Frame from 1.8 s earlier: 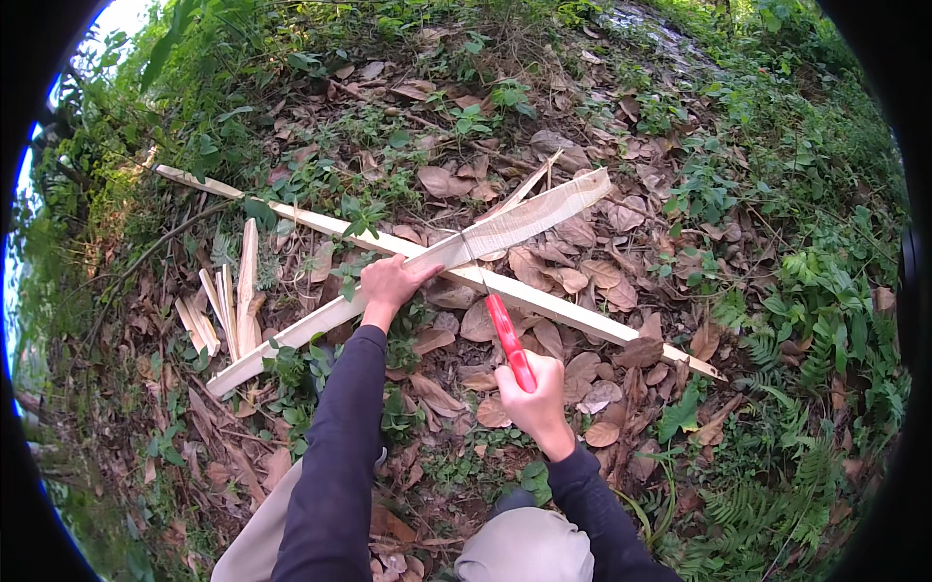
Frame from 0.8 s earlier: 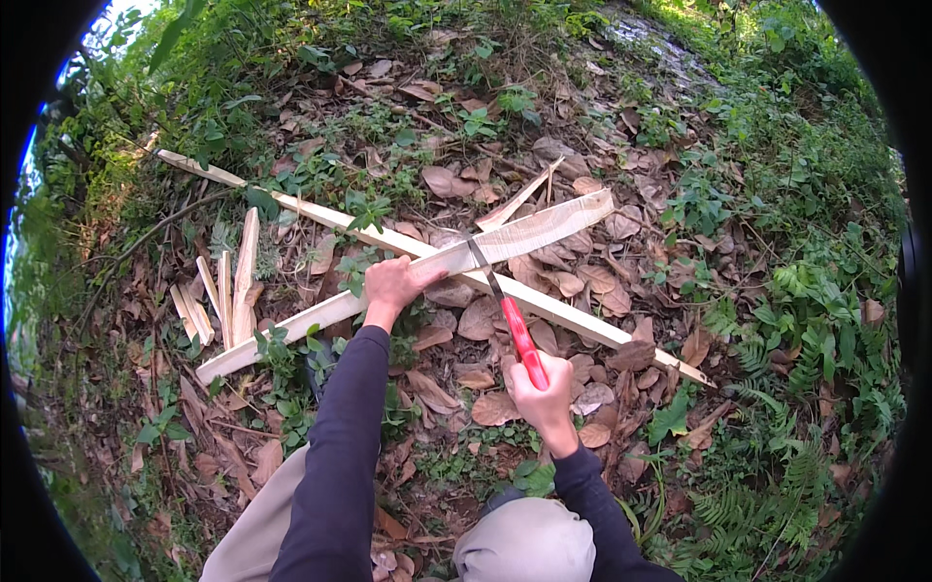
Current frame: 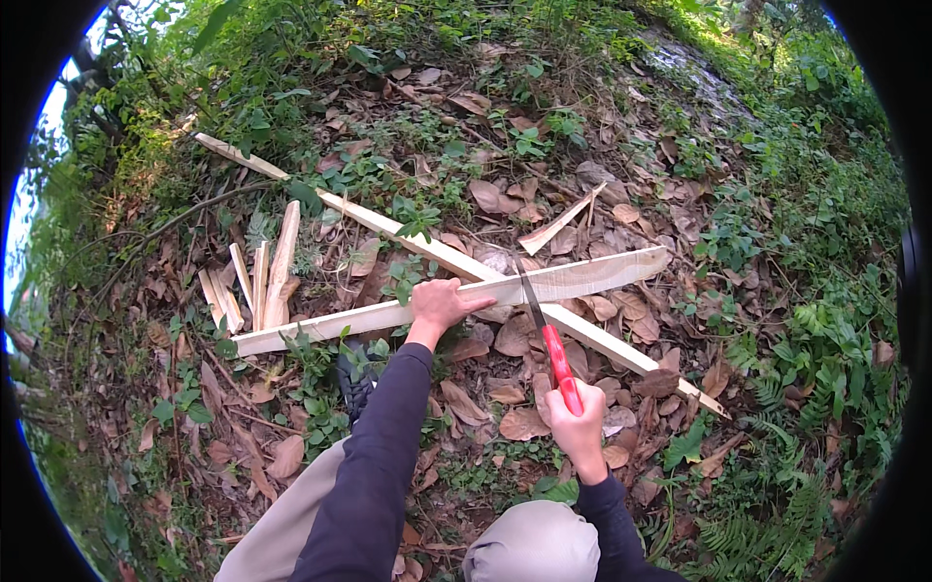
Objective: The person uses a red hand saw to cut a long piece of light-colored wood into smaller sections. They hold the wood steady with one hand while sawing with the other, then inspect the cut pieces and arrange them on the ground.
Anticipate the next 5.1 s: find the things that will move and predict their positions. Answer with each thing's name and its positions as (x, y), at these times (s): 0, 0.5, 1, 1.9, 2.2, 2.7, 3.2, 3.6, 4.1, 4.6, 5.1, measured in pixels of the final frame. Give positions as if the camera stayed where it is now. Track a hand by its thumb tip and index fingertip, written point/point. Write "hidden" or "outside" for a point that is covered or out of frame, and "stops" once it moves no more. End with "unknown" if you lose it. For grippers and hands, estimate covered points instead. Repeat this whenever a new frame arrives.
red-handled hand saw: (543, 323) (551, 347) (569, 393) (668, 389) (654, 395) (614, 396) (603, 402) (605, 398) (604, 230) (603, 208) (591, 215)
wide light-colored wooden plank: (473, 297) (474, 305) (464, 275) (420, 282) (459, 287) (459, 302) (461, 289) (460, 275) (470, 293) stops
left hand: (493, 301)/(452, 296) (492, 313)/(450, 310) (480, 281)/(439, 279) (458, 283)/(459, 263) (429, 296)/(433, 278) (418, 306)/(426, 290) (440, 301)/(437, 284) (444, 275)/(433, 263) (448, 281)/(432, 292) (459, 288)/(444, 302) (457, 287)/(439, 300)
right hand: (553, 391)/(563, 407) (557, 419)/(565, 432) (582, 486)/(589, 489) (652, 486)/(638, 496) (643, 482)/(631, 490) (608, 483)/(609, 478) (602, 484)/(604, 476) (607, 480)/(604, 470) (590, 278)/(597, 289) (587, 257)/(596, 263) (579, 260)/(589, 266)

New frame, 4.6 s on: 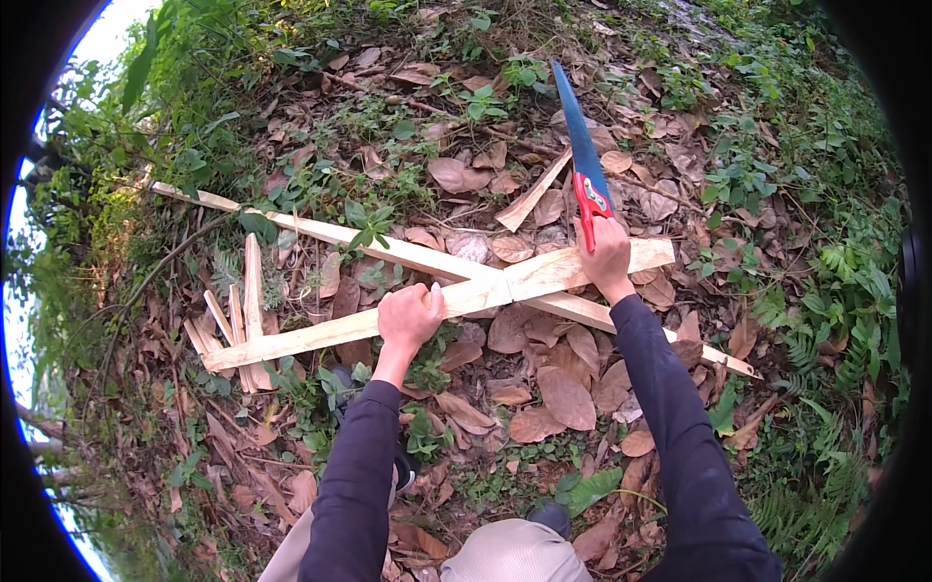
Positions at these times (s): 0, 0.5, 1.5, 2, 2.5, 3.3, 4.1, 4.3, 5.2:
red-handled hand saw: (587, 163) (575, 173) (557, 147) (558, 148) (546, 159) (557, 321) (559, 360) (563, 376) (574, 394)
wide light-colored wooden plank: (456, 298) (453, 296) (464, 293) (464, 289) (466, 300) (468, 287) (476, 286) (475, 286) (469, 277)
left hand: (438, 287)/(425, 305) (435, 285)/(420, 303) (458, 299)/(428, 306) (455, 294)/(429, 302) (448, 301)/(430, 319) (459, 272)/(441, 294) (467, 269)/(441, 292) stops
right hand: (579, 224)/(590, 228) (570, 228)/(582, 233) (552, 196)/(564, 202) (551, 192)/(563, 206) (541, 206)/(554, 218) (576, 385)/(584, 403) (577, 421)/(580, 432) (579, 440)/(582, 449) (594, 460)/(596, 473)

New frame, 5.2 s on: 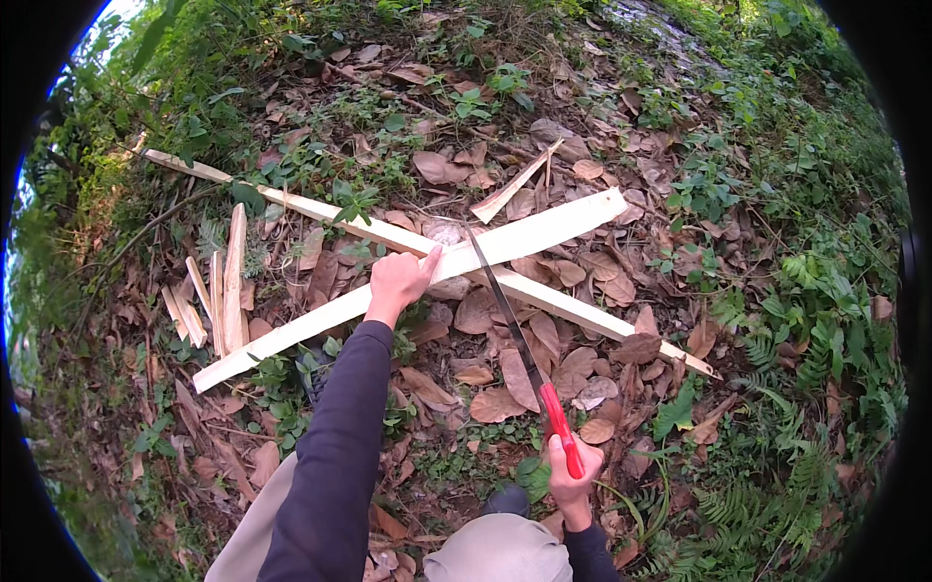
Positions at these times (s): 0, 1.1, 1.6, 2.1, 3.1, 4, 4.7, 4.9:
red-handled hand saw: (534, 372) (536, 386) (523, 379) (530, 369) (516, 358) (509, 360) (523, 384) (526, 385)
wide light-colored wooden plank: (441, 263) (432, 261) (426, 263) (428, 254) (426, 249) (422, 257) (435, 276) (433, 285)
left hand: (441, 253)/(410, 276) (418, 280)/(408, 254) (443, 276)/(411, 259) (442, 266)/(407, 256) (435, 262)/(408, 247) (442, 271)/(409, 262) (446, 296)/(421, 275) (444, 305)/(416, 291)
right hand: (553, 437)/(554, 452) (549, 451)/(554, 465) (531, 452)/(540, 466) (543, 437)/(547, 454) (523, 435)/(527, 445) (512, 432)/(525, 449) (533, 455)/(541, 467) (539, 453)/(545, 466)

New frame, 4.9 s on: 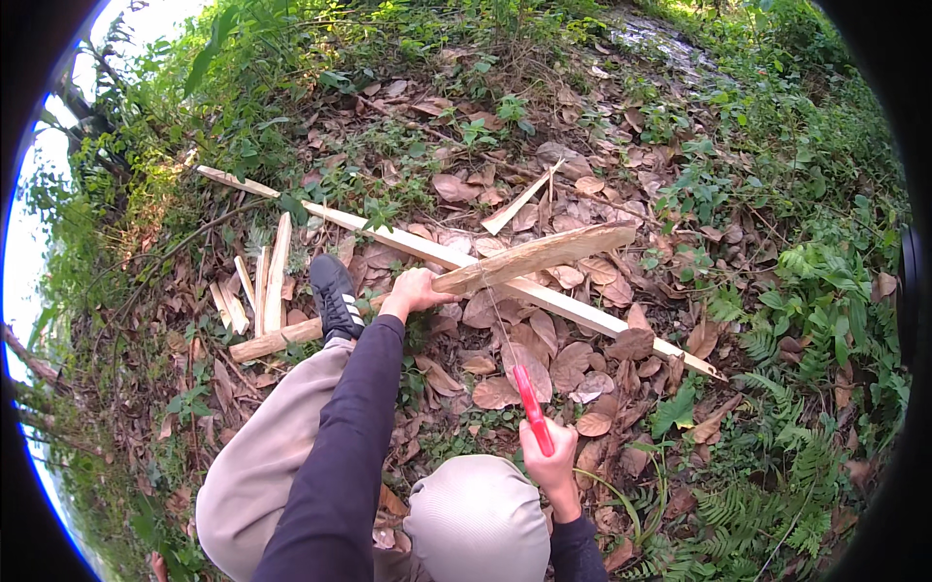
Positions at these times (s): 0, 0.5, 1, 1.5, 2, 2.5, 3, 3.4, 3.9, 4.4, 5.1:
red-handled hand saw: (515, 361) (497, 361) (500, 328) (510, 335) (511, 333) (491, 282) (509, 352) (503, 320) (496, 310) (496, 305) (510, 366)
wide light-colored wooden plank: (450, 284) (452, 278) (450, 265) (457, 265) (458, 263) (456, 268) (456, 268) (456, 265) (453, 264) (452, 268) (453, 272)
left hand: (458, 301)/(436, 290) (456, 297)/(440, 274) (460, 279)/(438, 266) (447, 254)/(435, 271) (443, 252)/(437, 267) (443, 255)/(436, 271) (444, 253)/(436, 269) (446, 253)/(435, 270) (457, 269)/(430, 260) (445, 283)/(430, 270) (439, 277)/(433, 270)
right hand: (525, 425)/(531, 439) (496, 423)/(502, 433) (506, 394)/(509, 406) (519, 404)/(521, 412) (518, 396)/(522, 407) (496, 325)/(498, 334) (515, 414)/(516, 418) (512, 382)/(515, 387) (502, 369)/(504, 377) (503, 367)/(505, 376) (513, 426)/(513, 431)

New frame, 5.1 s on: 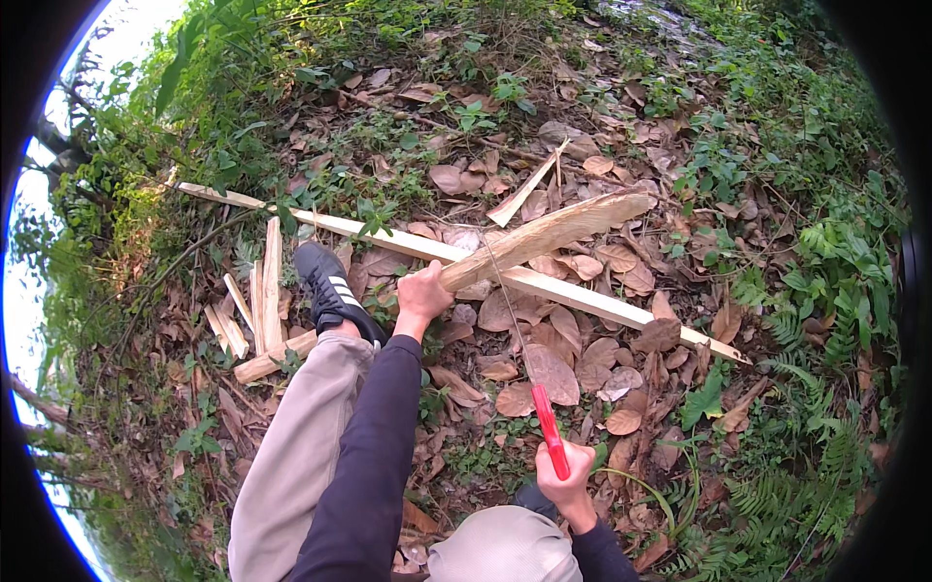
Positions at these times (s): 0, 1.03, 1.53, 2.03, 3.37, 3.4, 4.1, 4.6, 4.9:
red-handled hand saw: (532, 378) (530, 370) (532, 376) (543, 386) (526, 327) (524, 328) (506, 276) (516, 332) (504, 309)
wide light-colored wooden plank: (456, 275) (455, 274) (450, 261) stops
left hand: (441, 282)/(434, 275) (446, 286)/(433, 276) (426, 272)/(425, 264) (437, 275)/(430, 270) (452, 274)/(425, 267) (453, 275)/(425, 268) (461, 280)/(432, 264) stops
right hand: (541, 442)/(542, 447) (547, 446)/(549, 449) (544, 442)/(548, 450) (555, 450)/(559, 460) (547, 408)/(548, 415) (543, 401)/(544, 407) (522, 335)/(527, 349) (525, 385)/(533, 400) (513, 375)/(521, 390)

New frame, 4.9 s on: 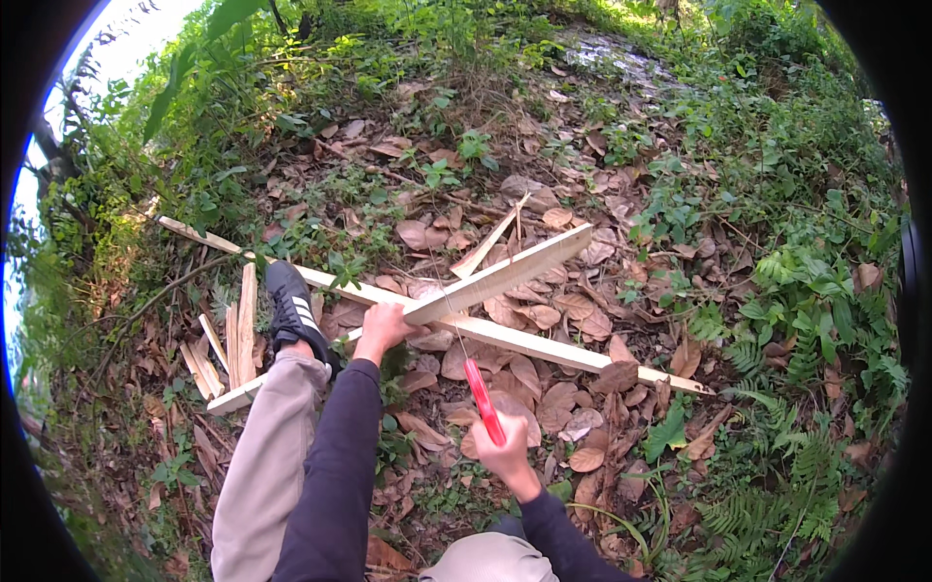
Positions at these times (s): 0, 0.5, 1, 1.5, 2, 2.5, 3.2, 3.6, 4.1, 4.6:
red-handled hand saw: (469, 359) (482, 360) (463, 337) (470, 335) (492, 387) (476, 336) (464, 316) (463, 313) (463, 317) (464, 331)
right hand: (477, 421)/(486, 434) (492, 425)/(499, 436) (470, 393)/(480, 405) (474, 393)/(496, 412) (502, 456)/(516, 469) (486, 401)/(499, 416) (479, 375)/(492, 389) (476, 376)/(490, 389) (473, 378)/(486, 391) (474, 395)/(487, 408)

